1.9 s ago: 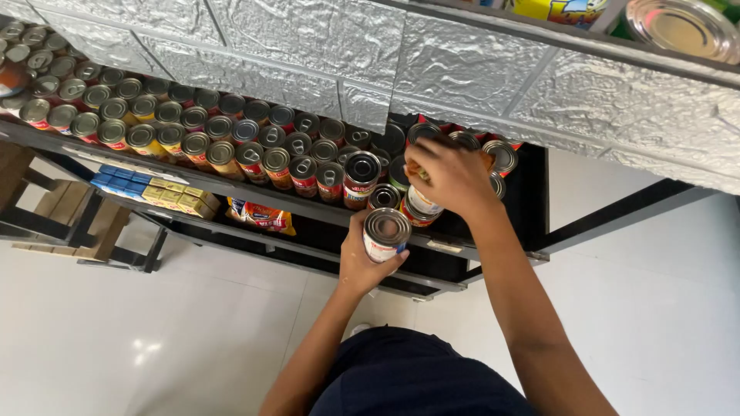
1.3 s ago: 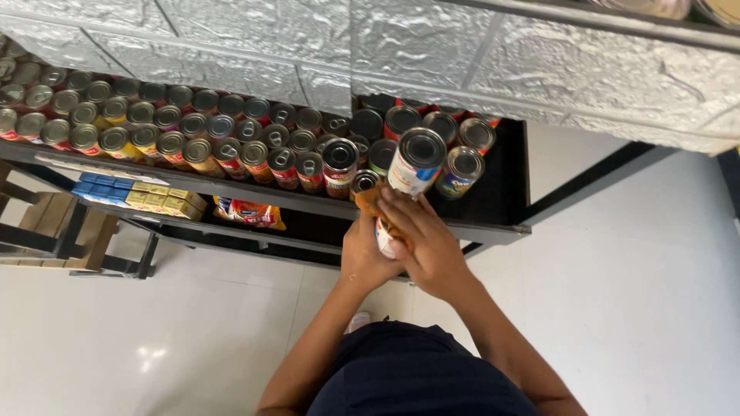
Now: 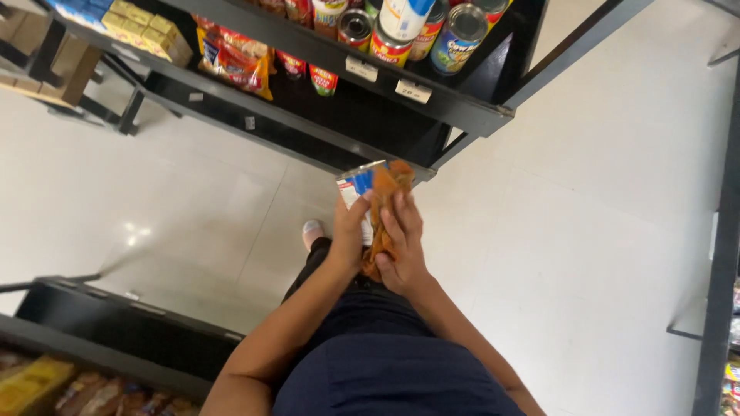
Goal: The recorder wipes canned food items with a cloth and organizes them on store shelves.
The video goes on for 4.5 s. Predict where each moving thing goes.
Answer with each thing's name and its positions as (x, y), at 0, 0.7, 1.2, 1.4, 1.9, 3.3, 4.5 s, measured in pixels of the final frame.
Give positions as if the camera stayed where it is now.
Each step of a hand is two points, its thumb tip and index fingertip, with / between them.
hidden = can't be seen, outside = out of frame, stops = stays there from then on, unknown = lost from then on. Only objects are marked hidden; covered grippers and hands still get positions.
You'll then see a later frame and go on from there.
orange cloth: (387, 208) (315, 197) (361, 212) (353, 198) (324, 229) (478, 175) (433, 46)
blue and white Angel creamer can: (363, 199) (311, 206) (339, 236) (344, 236) (323, 218) (429, 126) (448, 6)
blue and white Angel creamer can: (405, 16) (405, 16) (405, 16) (405, 16) (405, 16) (405, 16) (381, 15)
left hand: (377, 197)/(369, 174) (313, 203)/(320, 193) (324, 213)/(339, 206) (341, 218)/(351, 216) (301, 192)/(342, 201) (437, 102)/(432, 95) outside
right hand: (374, 247)/(380, 207) (296, 235)/(326, 186) (376, 178)/(362, 192) (363, 170)/(355, 176) (308, 257)/(323, 220) (466, 166)/(485, 131) (419, 16)/outside

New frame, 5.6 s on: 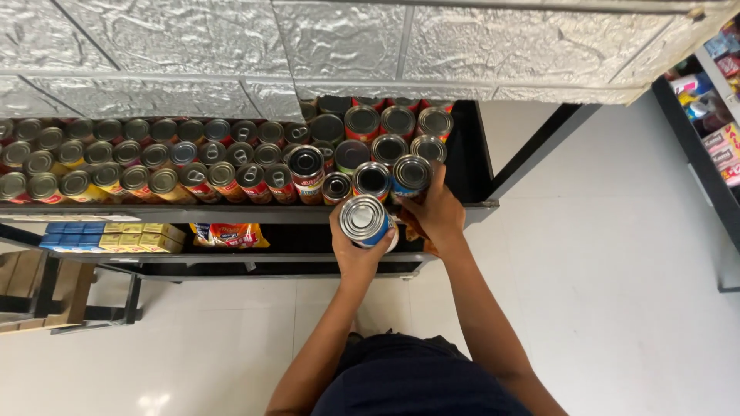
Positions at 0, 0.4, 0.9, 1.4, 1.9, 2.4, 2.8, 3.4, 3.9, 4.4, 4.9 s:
orange cloth: (414, 226) (408, 218) (436, 221) (429, 254) (486, 326) (482, 376) (457, 333) (516, 327) (686, 251) (703, 157) (639, 79)
blue and white Angel creamer can: (365, 222) (374, 226) (396, 237) (430, 269) (488, 344) (480, 360) (435, 329) (500, 299) (693, 235) (685, 162) (657, 52)
left hand: (393, 228)/(350, 199) (401, 236)/(363, 205) (411, 246)/(381, 208) (451, 285)/(435, 252) (488, 352)/(475, 309) (486, 355)/(469, 321) (424, 314)/(425, 291) (493, 291)/(473, 276) (640, 223)/(670, 227) (664, 174)/(638, 169) (620, 76)/(584, 68)
right hand: (398, 200)/(434, 161) (397, 196)/(406, 161) (428, 196)/(427, 168) (443, 244)/(445, 228) (488, 328)/(468, 297) (488, 375)/(469, 365) (454, 355)/(439, 335) (528, 308)/(515, 280) (684, 259)/(694, 246) (714, 156)/(696, 132) (641, 91)/(638, 69)

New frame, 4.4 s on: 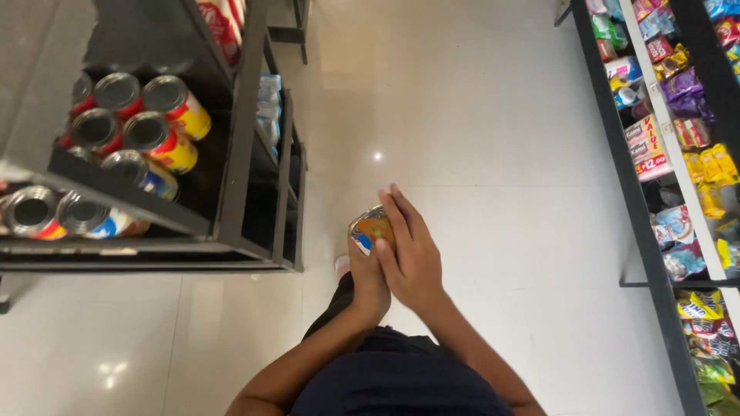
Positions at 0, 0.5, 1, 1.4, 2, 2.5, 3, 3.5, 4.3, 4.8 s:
orange cloth: (377, 232) (346, 110) (319, 42) (384, 159) (311, 135) (238, 127) (224, 135) (211, 126) (222, 371) (105, 411)
blue and white Angel creamer can: (370, 233) (326, 112) (360, 80) (347, 96) (238, 135) (172, 127) (154, 130) (180, 121) stops
left hand: (379, 236)/(372, 220) (327, 104)/(308, 85) (370, 68)/(327, 74) (374, 92)/(304, 108) (270, 119)/(200, 147) (194, 125)/(135, 135) (174, 133)/(116, 136) (206, 155)/(162, 158) (235, 367)/(222, 354) (96, 415)/(107, 400)
right hand: (380, 234)/(385, 193) (353, 127)/(341, 97) (339, 28)/(310, 30) (318, 108)/(307, 120) (289, 106)/(275, 110) (185, 106)/(182, 97) (164, 133)/(158, 107) (169, 104)/(170, 109) (233, 375)/(188, 373) outside

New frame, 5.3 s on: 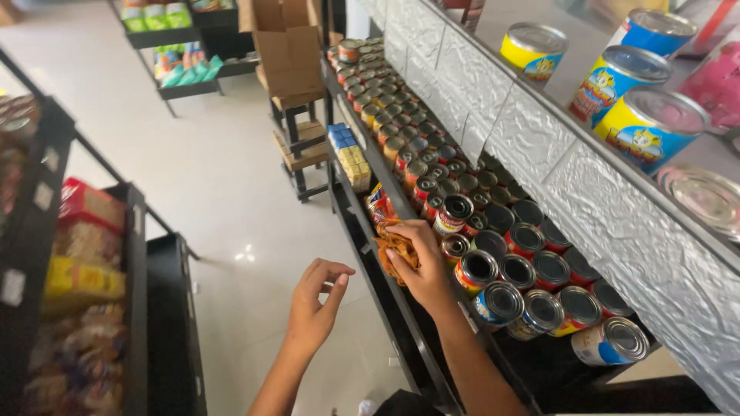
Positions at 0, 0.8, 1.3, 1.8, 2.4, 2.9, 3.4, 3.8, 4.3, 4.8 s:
orange cloth: (397, 248) (534, 41) outside (645, 49) (436, 122) (418, 261) (459, 338) (456, 366) (453, 400) (396, 345)
blue and white Angel creamer can: (647, 39) (647, 39) hidden hidden (489, 126) (411, 278) (439, 370) (438, 403) (423, 372) (380, 342)
left hand: (345, 276)/(350, 273) (485, 65)/(488, 51) (557, 57)/(560, 43) (554, 71)/(559, 59) (455, 131)/(443, 31) (400, 296)/(425, 249) (418, 396)/(453, 339) outside/(446, 371) (415, 407)/(423, 353) (366, 361)/(395, 327)
right hand: (390, 250)/(391, 229) (528, 64)/(528, 3) outside (631, 65)/(639, 33) (417, 138)/(435, 93) (406, 244)/(420, 246) (461, 361)/(468, 323) (495, 370)/(495, 371) (437, 403)/(447, 382) (399, 330)/(397, 337)

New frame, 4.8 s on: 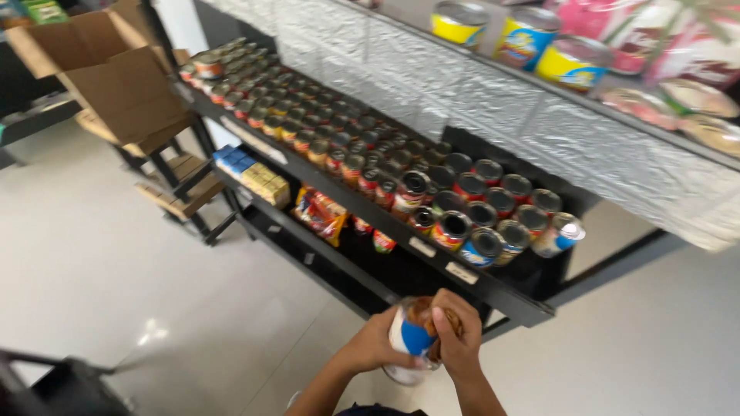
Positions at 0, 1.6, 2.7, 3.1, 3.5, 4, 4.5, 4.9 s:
orange cloth: (437, 324) (382, 335) outside (497, 403) (471, 410) (436, 399) (421, 357) (473, 396)
blue and white Angel creamer can: (412, 329) (402, 309) (504, 380) (471, 360) (463, 382) (425, 323) (407, 296) (453, 332)
left hand: (418, 352)/(417, 309) (390, 319)/(410, 321) outside/(494, 339) (465, 344)/(469, 325) (476, 389)/(468, 345) (427, 334)/(427, 293) (392, 274)/(425, 285) (443, 361)/(465, 303)
right hand: (435, 310)/(432, 316) (392, 343)/(393, 327) (533, 373)/(515, 335) (498, 375)/(505, 368) (467, 348)/(469, 340) (447, 342)/(435, 312) (439, 340)/(443, 321) (462, 340)/(459, 320)

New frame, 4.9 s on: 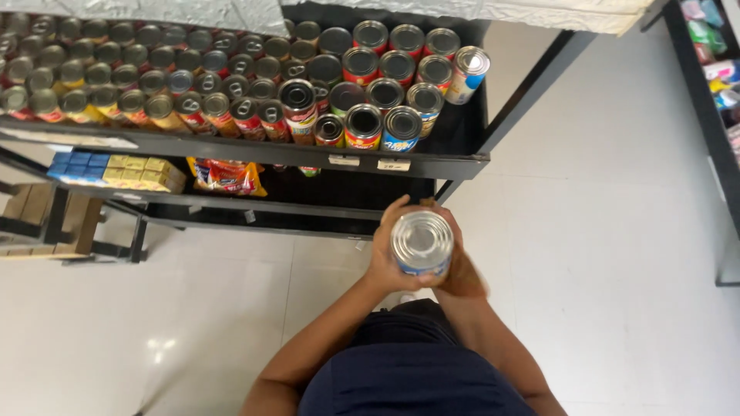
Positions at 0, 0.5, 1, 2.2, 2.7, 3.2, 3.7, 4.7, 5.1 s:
orange cloth: (460, 275) (444, 233) hidden (433, 151) (313, 123) (258, 129) outside outside outside
blue and white Angel creamer can: (421, 244) (435, 153) (455, 91) (464, 83) (437, 77) (437, 77) (437, 77) hidden hidden
left hand: (424, 272)/(417, 204) (447, 178)/(420, 123) (431, 125)/(424, 69) (431, 121)/(425, 83) (304, 166)/(293, 151) (208, 167)/(194, 154) outside outside outside
right hand: (430, 235)/(418, 216) (464, 193)/(484, 172) (434, 116)/(482, 78) (444, 114)/(452, 93) (323, 99)/(326, 85) (260, 117)/(264, 98) outside outside outside

